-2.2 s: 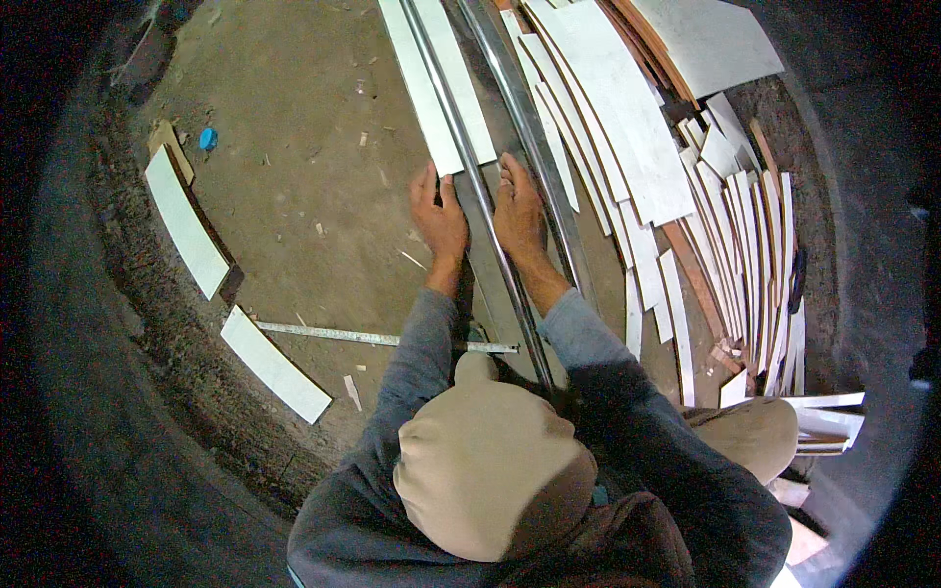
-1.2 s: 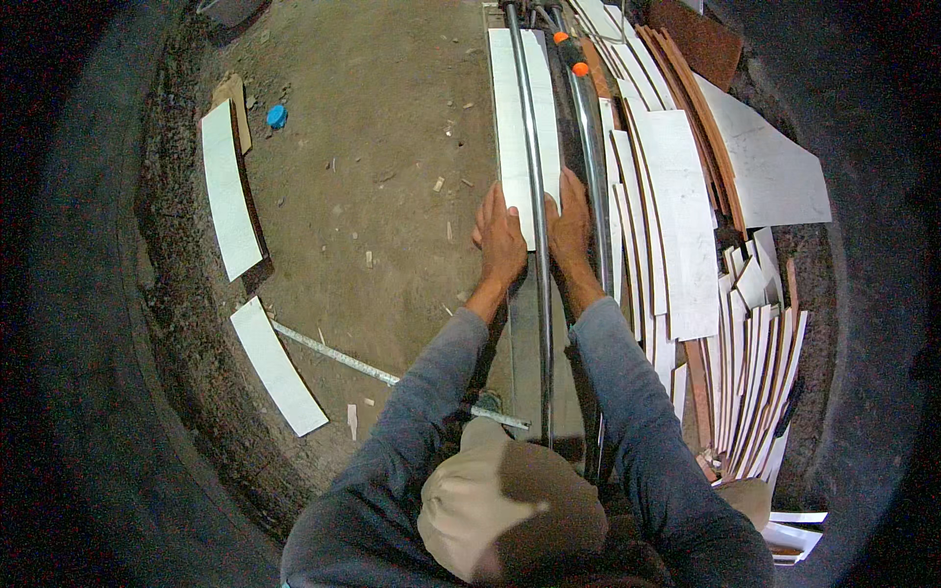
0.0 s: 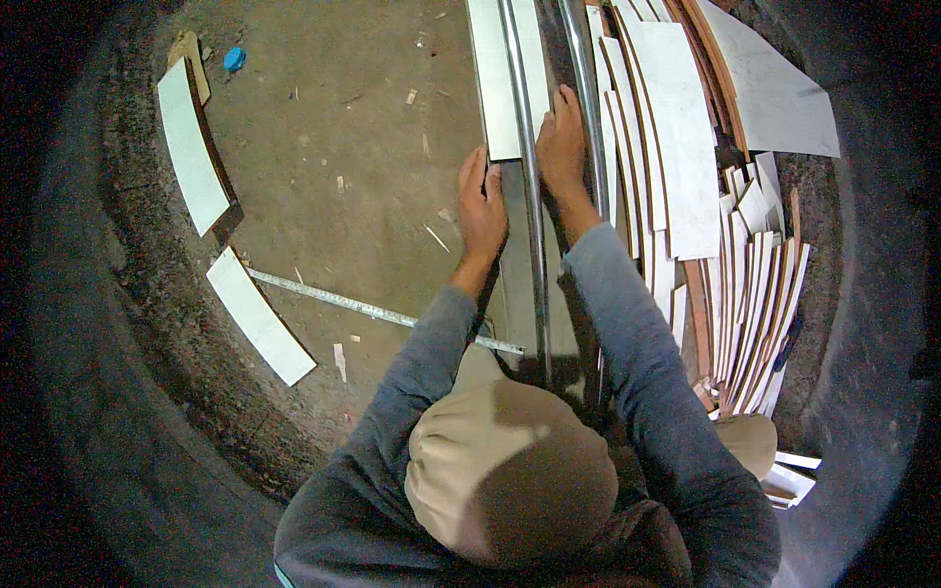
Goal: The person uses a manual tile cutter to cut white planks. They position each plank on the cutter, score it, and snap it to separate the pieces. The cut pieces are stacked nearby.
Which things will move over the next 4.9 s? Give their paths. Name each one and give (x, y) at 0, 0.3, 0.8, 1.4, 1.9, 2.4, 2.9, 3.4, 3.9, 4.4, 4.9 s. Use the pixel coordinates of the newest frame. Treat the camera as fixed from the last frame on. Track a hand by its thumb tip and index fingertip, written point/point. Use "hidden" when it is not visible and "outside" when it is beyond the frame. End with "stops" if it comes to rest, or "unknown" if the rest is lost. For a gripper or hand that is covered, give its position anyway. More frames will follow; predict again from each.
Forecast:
left hand: (493, 167)/(484, 146) (492, 161)/(483, 144) (490, 160)/(484, 142) (492, 159)/(487, 143) (494, 159)/(486, 145) (497, 127)/(480, 106) (488, 14)/outside outside outside stops
right hand: (549, 116)/(556, 92) (552, 178)/(561, 151) (557, 182)/(554, 155) (557, 181)/(555, 152) (559, 183)/(557, 152) (555, 108)/(561, 91) (534, 1)/outside (535, 8)/outside stops

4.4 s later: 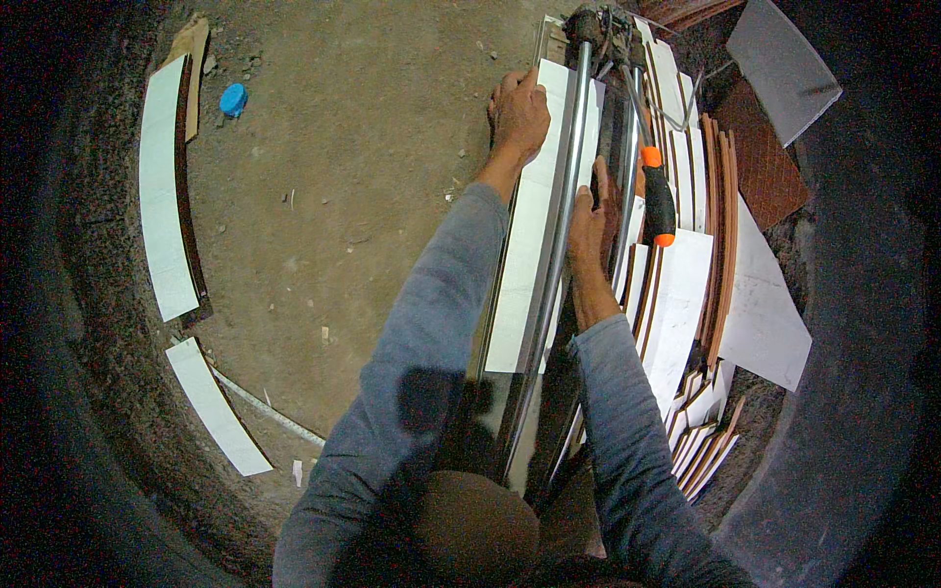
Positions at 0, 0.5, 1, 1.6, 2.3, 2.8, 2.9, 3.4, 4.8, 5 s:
long white tile plank: (548, 206) (549, 207) (548, 206) (551, 213) (552, 211) (550, 209) (549, 209) (548, 217) (541, 241) (541, 240)
left hand: (540, 88)/(536, 68) (539, 88)/(535, 67) (539, 88)/(534, 68) (536, 120)/(529, 98) (537, 126)/(531, 102) (528, 197)/(518, 170) (527, 196)/(518, 169) (517, 211)/(512, 188) (485, 359)/(484, 341) (486, 356)/(484, 341)
right hand: (584, 189)/(601, 158) (584, 189)/(601, 156) (584, 188)/(599, 155) (588, 185)/(601, 155) (588, 180)/(600, 156) (588, 175)/(597, 152) (582, 182)/(591, 158) (542, 338)/(556, 310) (541, 357)/(552, 344) (542, 355)/(554, 340)

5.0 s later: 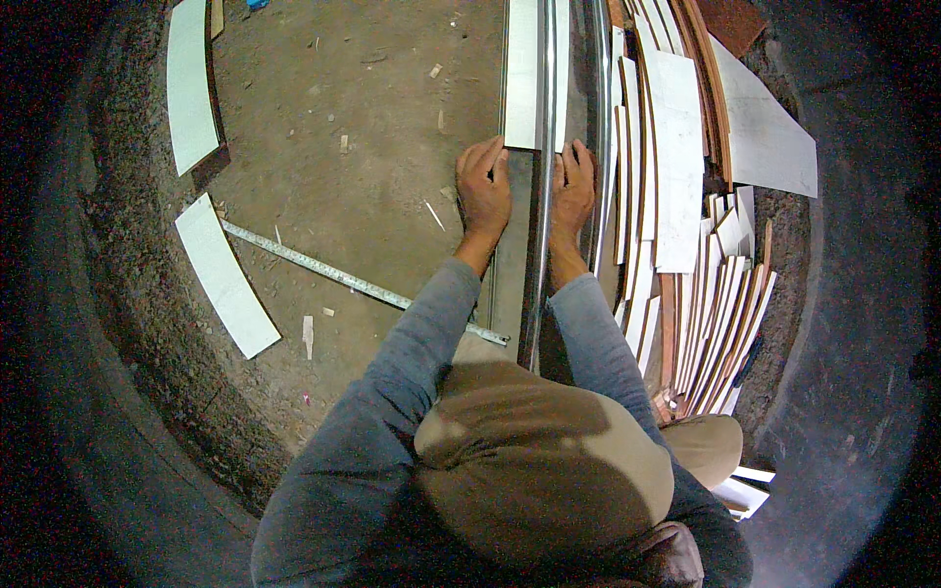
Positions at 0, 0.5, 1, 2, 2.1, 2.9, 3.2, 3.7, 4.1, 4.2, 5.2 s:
left hand: (504, 154)/(500, 141) (503, 150)/(500, 140) (508, 149)/(499, 133) (507, 151)/(499, 134) (507, 150)/(499, 133) (529, 2)/outside outside outside outside outside outside
right hand: (560, 158)/(568, 144) (559, 157)/(566, 144) (559, 157)/(568, 144) (561, 162)/(566, 148) (561, 162)/(567, 147) (562, 172)/(574, 152) (546, 174)/(570, 155) (540, 167)/(569, 155) (550, 170)/(570, 157) (551, 170)/(570, 157) (540, 168)/(569, 156)

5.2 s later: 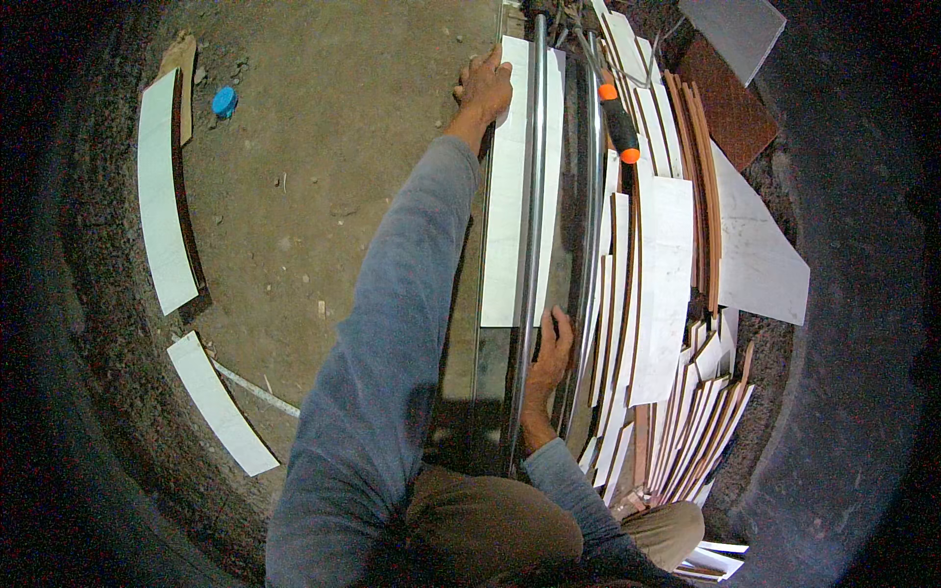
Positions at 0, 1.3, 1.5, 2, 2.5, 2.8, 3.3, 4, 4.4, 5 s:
long white tile plank: (525, 173) (530, 171) (529, 171) (527, 173) (524, 173) (524, 173) (519, 173) (518, 208) stops
left hand: (508, 65)/(498, 45) (509, 69)/(499, 53) (506, 68)/(499, 53) (504, 67)/(497, 52) (503, 67)/(497, 51) (501, 67)/(500, 54) (500, 66)/(494, 52) (479, 325)/(472, 301) (479, 313)/(473, 292) (479, 329)/(473, 310)
right hand: (519, 332)/(550, 311) (557, 98)/(570, 81) (556, 100)/(569, 80) (555, 101)/(569, 82) (556, 100)/(570, 81) (556, 102)/(568, 82) (551, 198)/(558, 176) (538, 354)/(549, 327) (528, 344)/(542, 321) (532, 334)/(546, 311)

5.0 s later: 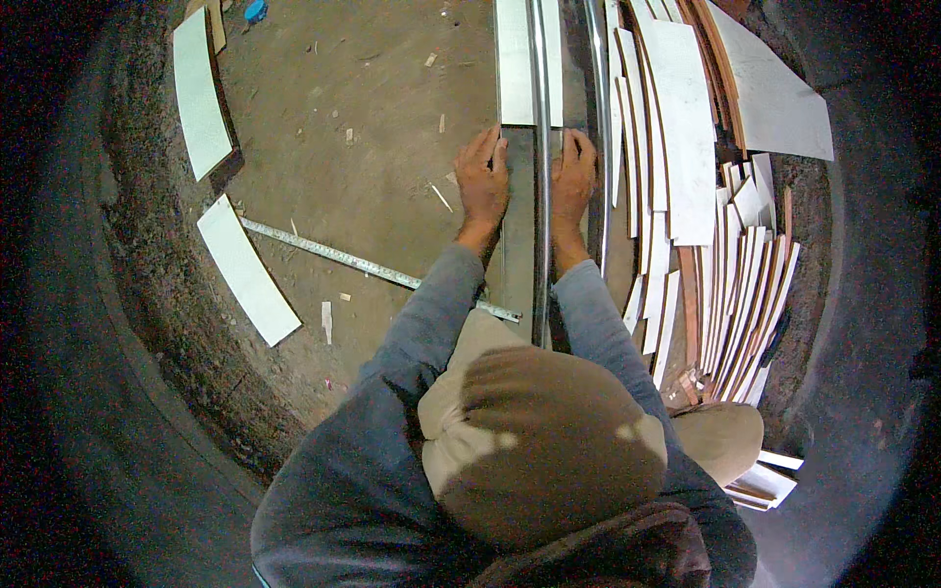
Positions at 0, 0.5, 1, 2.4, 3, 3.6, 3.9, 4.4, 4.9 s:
tile cutter sliding handle with orange and black grip: outside outside outside outside outside outside outside outside (634, 180)
left hand: (504, 142)/(496, 127) (501, 142)/(497, 126) (497, 141)/(492, 128) (493, 138)/(486, 124) (498, 137)/(481, 119) (521, 133)/(494, 109) (521, 136)/(495, 112) (523, 134)/(496, 111) (512, 72)/(485, 51)
right hand: (559, 157)/(569, 130) (560, 158)/(565, 131) (555, 159)/(564, 134) (558, 161)/(565, 138) (560, 160)/(564, 137) (600, 17)/(591, 24) outside outside (632, 172)/(618, 194)

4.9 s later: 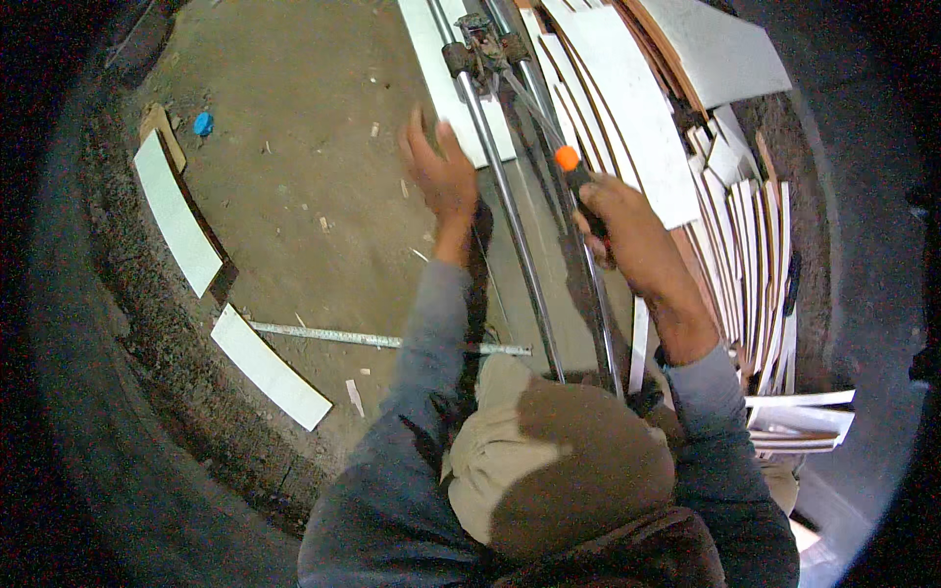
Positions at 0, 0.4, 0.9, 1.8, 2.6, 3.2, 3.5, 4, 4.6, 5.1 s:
long white tile plank: (451, 71) (451, 71) (451, 71) (451, 71) (452, 85) (452, 70) (449, 66) (448, 57) (450, 59) (450, 47)
tile cutter sliding handle with orange and black grip: (587, 198) (601, 294) (605, 296) (585, 303) (581, 287) (567, 233) (536, 133) outside (509, 29) (590, 255)
left hand: (449, 122)/(419, 108) (510, 58)/(482, 50) (527, 51)/(512, 53) (502, 71)/(507, 64) (461, 146)/(435, 122) (463, 147)/(436, 124) (464, 153)/(438, 131) (466, 158)/(439, 134) (466, 154)/(439, 130) (471, 55)/(448, 41)
right hand: (586, 188)/(581, 213) (595, 292)/(585, 285) (595, 284)/(587, 293) (575, 289)/(571, 295) (571, 273)/(568, 280) (553, 222)/(552, 222) (520, 135)/(523, 129) outside/(466, 12) (494, 18)/(497, 38) (576, 238)/(574, 248)

